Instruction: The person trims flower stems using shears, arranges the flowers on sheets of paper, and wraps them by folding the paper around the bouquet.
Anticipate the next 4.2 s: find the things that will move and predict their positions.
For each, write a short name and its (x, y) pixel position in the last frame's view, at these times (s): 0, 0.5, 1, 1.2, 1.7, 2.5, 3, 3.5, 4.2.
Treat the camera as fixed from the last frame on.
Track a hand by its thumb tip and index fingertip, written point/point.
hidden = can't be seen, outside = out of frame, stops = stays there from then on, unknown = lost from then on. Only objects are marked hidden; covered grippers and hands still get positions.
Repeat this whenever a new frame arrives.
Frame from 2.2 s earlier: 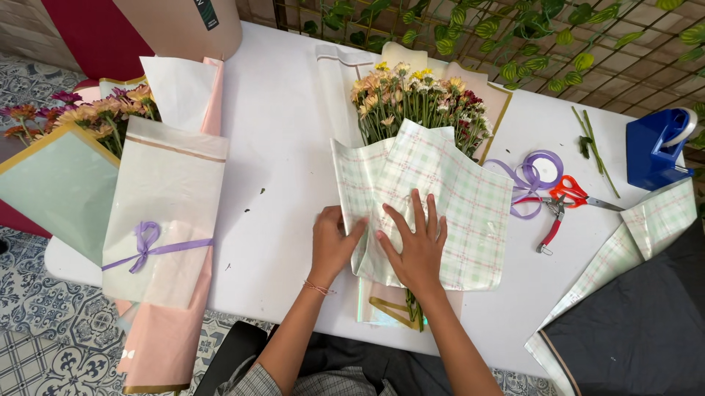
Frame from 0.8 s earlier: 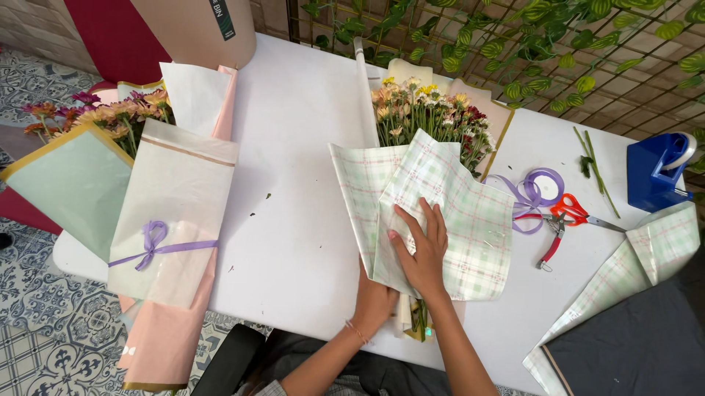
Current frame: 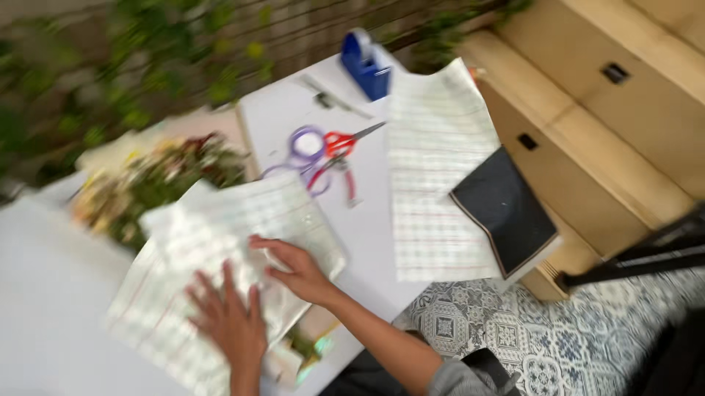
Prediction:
green plaid wrapping sheet: (226, 270) (213, 281) (200, 293) (214, 277) (221, 269) (211, 274) (220, 264) (217, 261) (223, 262)
green plaid wrapping sheet: (441, 181) (424, 191) (411, 194) stops
translucent white wrapping sheet: hidden hidden (14, 254) (14, 254) (14, 254) (14, 254) outside outside outside
right hand: (276, 268)/(272, 235) (467, 185)/(491, 176) (205, 280)/(188, 241) (198, 288)/(179, 260) (210, 270)/(216, 230) (211, 265)/(224, 223) (219, 249)/(227, 225) (225, 245)/(208, 227) (189, 335)/(159, 302)

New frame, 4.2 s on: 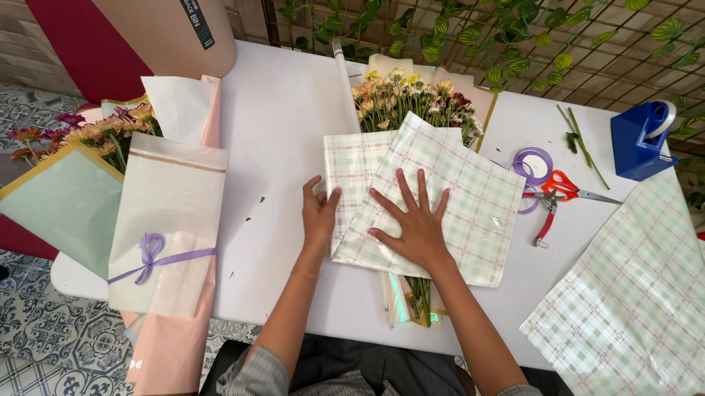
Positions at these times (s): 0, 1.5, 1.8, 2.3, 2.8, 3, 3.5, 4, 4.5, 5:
green plaid wrapping sheet: (421, 204) (404, 202) (403, 203) (405, 206) (401, 206) (401, 207) (400, 208) (389, 205) (395, 204) (398, 205)
left hand: (337, 190)/(322, 180) (404, 221)/(386, 190) (405, 224)/(396, 193) (429, 216)/(393, 187) (433, 235)/(422, 186) (432, 234)/(422, 185) (436, 237)/(420, 186) (433, 237)/(421, 185) (434, 221)/(420, 187) (430, 226)/(421, 187)
right hand: (369, 229)/(371, 193) (425, 213)/(440, 188) (420, 213)/(437, 190) (444, 224)/(442, 199) (461, 237)/(483, 227) (466, 243)/(488, 249) (460, 246)/(467, 246) (445, 233)/(451, 224) (472, 245)/(466, 229) (452, 240)/(457, 241)

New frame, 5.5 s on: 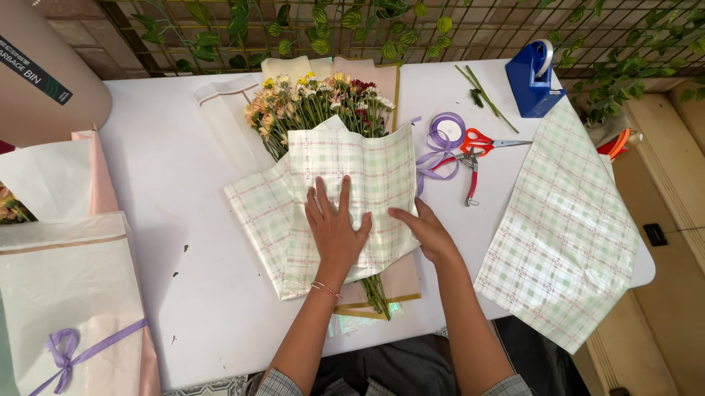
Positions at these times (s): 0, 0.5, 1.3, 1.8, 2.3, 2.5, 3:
green plaid wrapping sheet: (328, 205) (314, 205) (313, 204) (325, 203) (319, 204) (319, 197) (293, 180)
left hand: (369, 214)/(348, 181) (349, 197)/(359, 184) (363, 199)/(364, 179) (353, 207)/(348, 185) (375, 233)/(357, 194) (337, 224)/(337, 210) (278, 234)/(285, 211)
right hand: (393, 212)/(404, 203) (362, 223)/(373, 199) (368, 236)/(362, 219) (399, 224)/(389, 214) (394, 225)/(385, 209) (395, 225)/(389, 211) (339, 247)/(361, 213)

